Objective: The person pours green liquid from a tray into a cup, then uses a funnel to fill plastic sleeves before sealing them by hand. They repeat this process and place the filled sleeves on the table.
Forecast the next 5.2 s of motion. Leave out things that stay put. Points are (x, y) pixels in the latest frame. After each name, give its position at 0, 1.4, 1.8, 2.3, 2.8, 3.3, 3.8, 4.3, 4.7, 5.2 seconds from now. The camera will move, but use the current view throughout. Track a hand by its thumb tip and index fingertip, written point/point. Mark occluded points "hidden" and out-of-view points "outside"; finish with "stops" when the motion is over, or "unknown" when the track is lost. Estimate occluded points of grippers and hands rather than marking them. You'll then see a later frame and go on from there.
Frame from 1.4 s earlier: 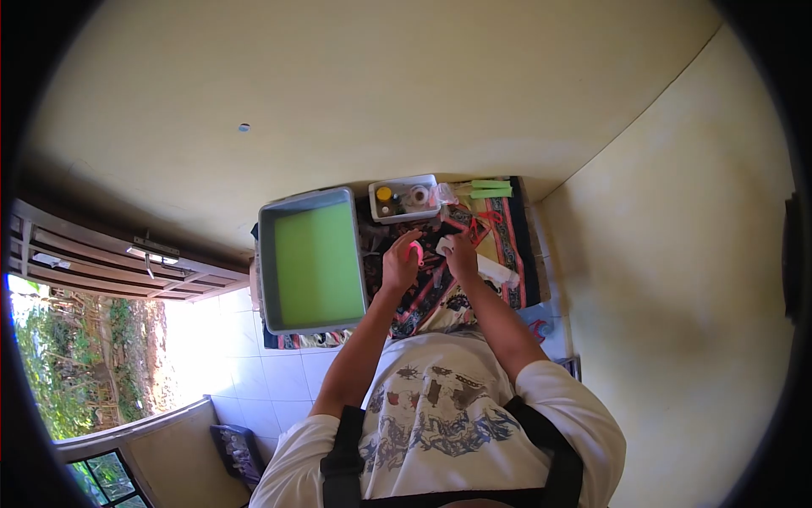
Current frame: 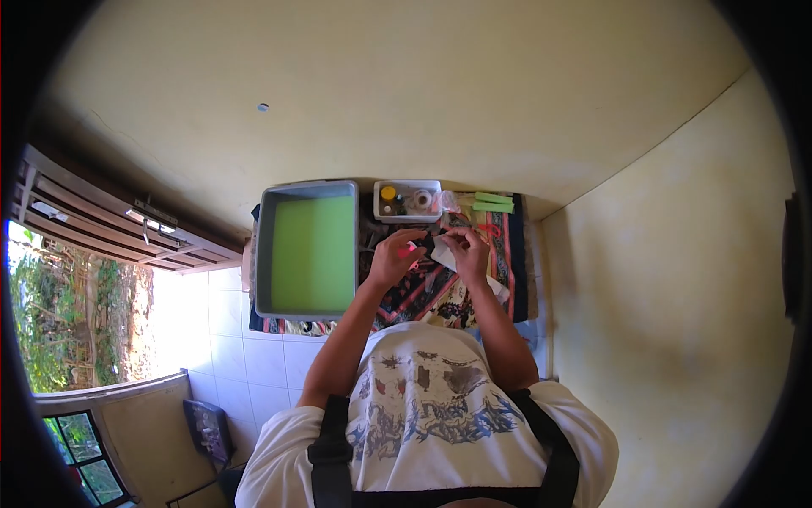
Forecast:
pink funnel: (407, 251) (420, 233) (401, 224) (388, 228) (391, 232) (389, 240) (388, 247) (386, 256) (388, 256) (384, 250)
clear plastic sleeve: (434, 240) (361, 268) (368, 254) (365, 272) (369, 269) (370, 268) (375, 270) stops
left hand: (422, 249)/(423, 235) (363, 261)/(358, 248) (364, 259)/(355, 237) (361, 267)/(352, 243) (369, 269)/(360, 249) (373, 271)/(362, 253) (374, 272)/(364, 255) stops
right hand: (442, 237)/(448, 234) (426, 252)/(428, 246) (421, 252)/(423, 241) (405, 256)/(410, 245) (409, 263)/(410, 253) (406, 275)/(408, 266) (405, 284)/(401, 276) (401, 293)/(395, 287) (406, 292)/(401, 286) (402, 284)/(398, 279)

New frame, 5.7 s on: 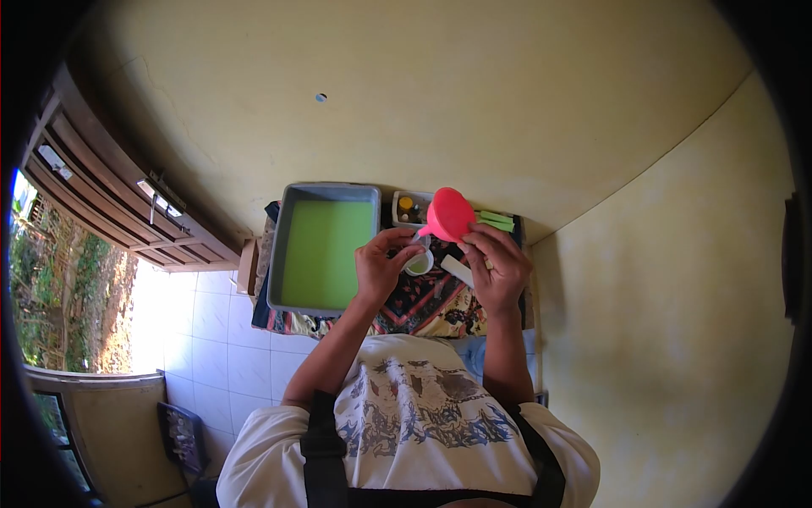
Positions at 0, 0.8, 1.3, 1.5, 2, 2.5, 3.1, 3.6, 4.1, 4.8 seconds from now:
pink funnel: (449, 216) (448, 206) (447, 208) (447, 205) (447, 205) (450, 209) (416, 211) (400, 217) (376, 219) (314, 216)
translucent plastic cup: (419, 262) (419, 262) (419, 262) (419, 262) (419, 262) (419, 262) (419, 262) (419, 262) (420, 259) (402, 226)
clear plastic sleeve: (417, 246) (413, 238) (413, 239) (413, 238) (414, 239) (415, 242) (396, 249) (382, 250) (368, 252) (313, 249)
left hand: (417, 248)/(410, 233) (415, 240)/(409, 223) (413, 238)/(408, 223) (414, 240)/(408, 224) (415, 241)/(409, 225) (417, 241)/(410, 226) (413, 237)/(384, 205) (403, 242)/(397, 210) (380, 239)/(365, 211) (323, 236)/(305, 209)
right hand: (465, 242)/(467, 233) (464, 231)/(467, 222) (462, 233)/(466, 224) (462, 230)/(466, 220) (463, 229)/(467, 220) (467, 228)/(473, 219) (428, 238)/(428, 227) (410, 243)/(407, 226) (413, 277)/(434, 236) (394, 243)/(421, 208)

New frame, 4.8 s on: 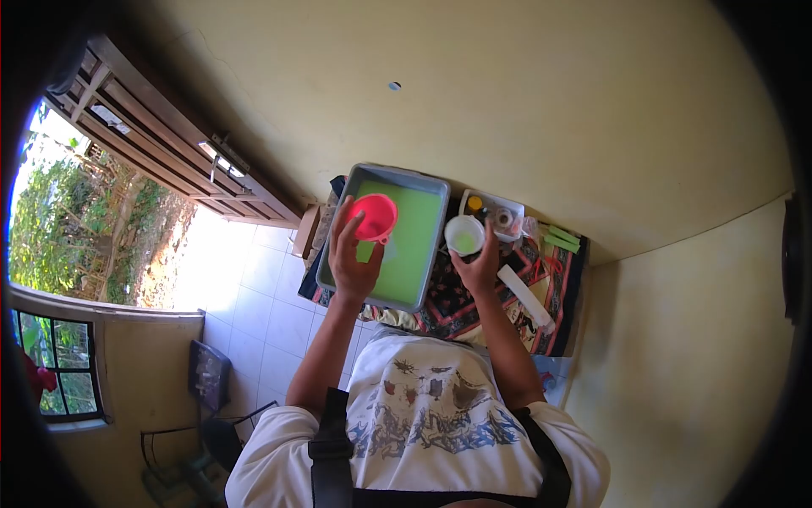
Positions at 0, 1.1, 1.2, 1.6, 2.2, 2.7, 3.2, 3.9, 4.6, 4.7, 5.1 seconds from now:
pink funnel: (372, 217) (320, 205) (322, 205) (373, 206) (528, 220) (541, 224) (527, 214) (511, 204) (508, 206) stops
translucent plastic cup: (464, 235) (395, 234) (395, 230) (443, 227) (576, 212) (578, 205) (566, 196) (550, 186) (544, 187) stops
clear plastic sleeve: (365, 251) hidden hidden hidden (511, 249) (528, 254) (516, 249) (495, 243) (492, 244) stops
left hand: (379, 238)/(362, 211) (328, 226)/(308, 196) (330, 226)/(310, 195) (374, 229)/(360, 192) (517, 246)/(522, 198) (530, 242)/(534, 195) (520, 235)/(519, 184) (500, 227)/(501, 176) stops
right hand: (453, 250)/(488, 220) (401, 244)/(397, 218) (396, 243)/(399, 214) (434, 244)/(460, 208) (571, 241)/(608, 195) (583, 229)/(603, 184) (575, 220)/(589, 173) (561, 212)/(573, 160) (557, 213)/(568, 162) stops

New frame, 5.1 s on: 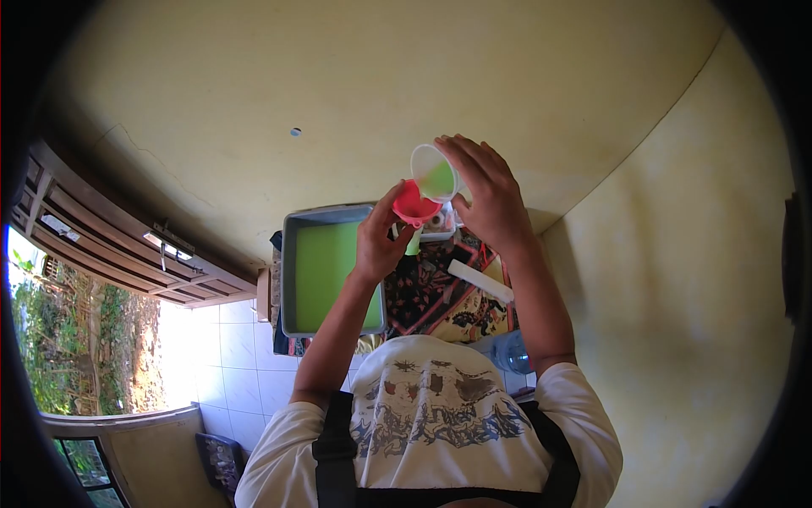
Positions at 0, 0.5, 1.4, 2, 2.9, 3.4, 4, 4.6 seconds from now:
pink funnel: (415, 203) (415, 205) (407, 211) (396, 230) (440, 214) (425, 265) stops
translucent plastic cup: (435, 173) (435, 175) (462, 211) (428, 268) (433, 264) hidden hidden hidden
clear plastic sleeve: (412, 243) (412, 245) (407, 252) (403, 261) (416, 266) (400, 259) (414, 258) (451, 262)
left hand: (413, 224)/(399, 180) (414, 229)/(399, 184) (406, 232)/(389, 190) (399, 250)/(359, 206) (412, 250)/(380, 214) (398, 246)/(375, 209) (416, 240)/(394, 206) (448, 248)/(449, 241)
right hand: (456, 191)/(441, 142) (457, 193)/(440, 143) (448, 228)/(475, 193) (424, 284)/(440, 251) (429, 230)/(452, 186) (419, 281)/(429, 245) (412, 252)/(411, 232) (448, 238)/(445, 234)

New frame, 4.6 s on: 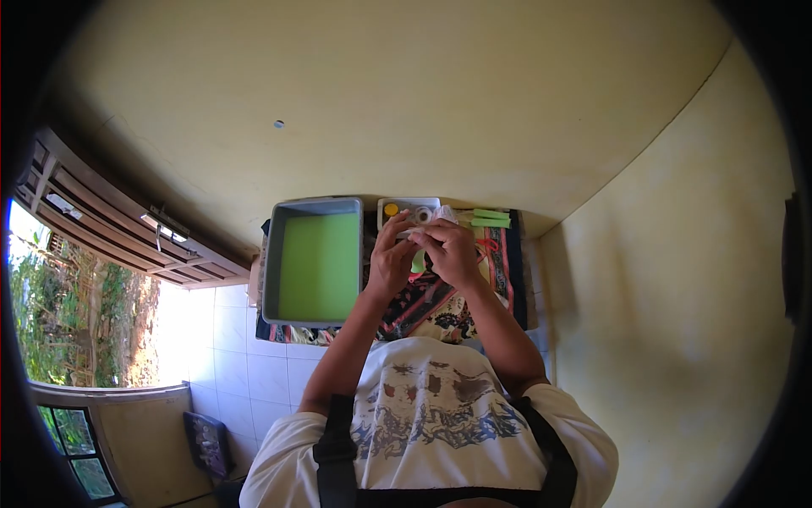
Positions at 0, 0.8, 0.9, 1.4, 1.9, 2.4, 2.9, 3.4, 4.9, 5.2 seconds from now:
clear plastic sleeve: (417, 260) (412, 252) (406, 259) (426, 257) (453, 261) (459, 265) (464, 255) (461, 268) (459, 256) (461, 260)
left hand: (417, 245)/(418, 238) (407, 269)/(406, 261) (402, 261)/(415, 270) (418, 267)/(425, 269) (459, 246)/(451, 243) (463, 239)/(459, 233) (468, 236)/(473, 226) (458, 245)/(452, 240) (451, 240)/(449, 232) (436, 231)/(437, 221)
right hand: (414, 235)/(412, 231) (418, 246)/(415, 240) (414, 255)/(413, 250) (439, 287)/(433, 283) (465, 231)/(456, 226) (471, 233)/(475, 230) (477, 222)/(475, 224) (462, 244)/(457, 232) (465, 240)/(460, 238) (465, 222)/(456, 222)

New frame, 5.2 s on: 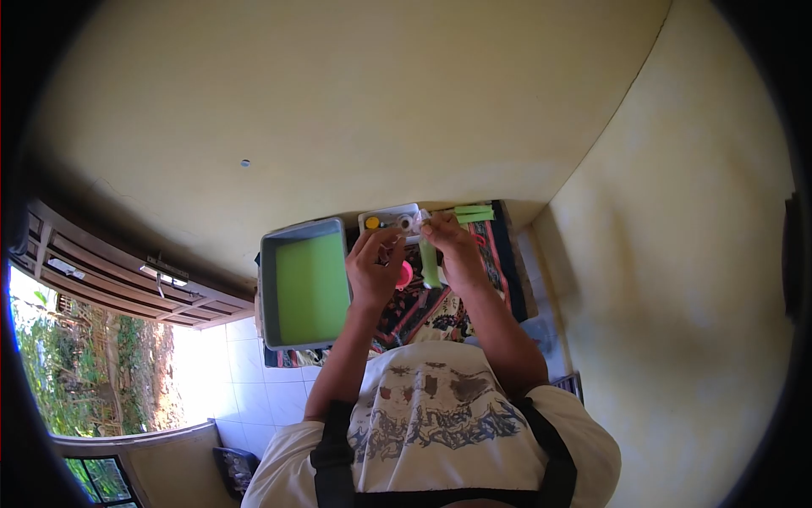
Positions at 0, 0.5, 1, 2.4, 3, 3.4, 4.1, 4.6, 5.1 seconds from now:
clear plastic sleeve: (429, 264) (420, 266) (416, 246) (423, 242) (473, 228) (472, 220) (474, 227) stops
left hand: (398, 241)/(397, 230) (407, 231)/(405, 226) (413, 222)/(410, 216) (411, 218)/(408, 214) (466, 244)/(466, 234) (465, 253)/(464, 235) (410, 285)/(415, 264) (379, 300)/(385, 281) (385, 300)/(393, 281)
right hand: (426, 226)/(418, 228) (413, 223)/(416, 234) (416, 221)/(416, 227) (416, 252)/(426, 234) (480, 230)/(476, 222) (479, 232)/(476, 215) (468, 271)/(467, 252) (432, 292)/(434, 276) (426, 272)/(426, 271)

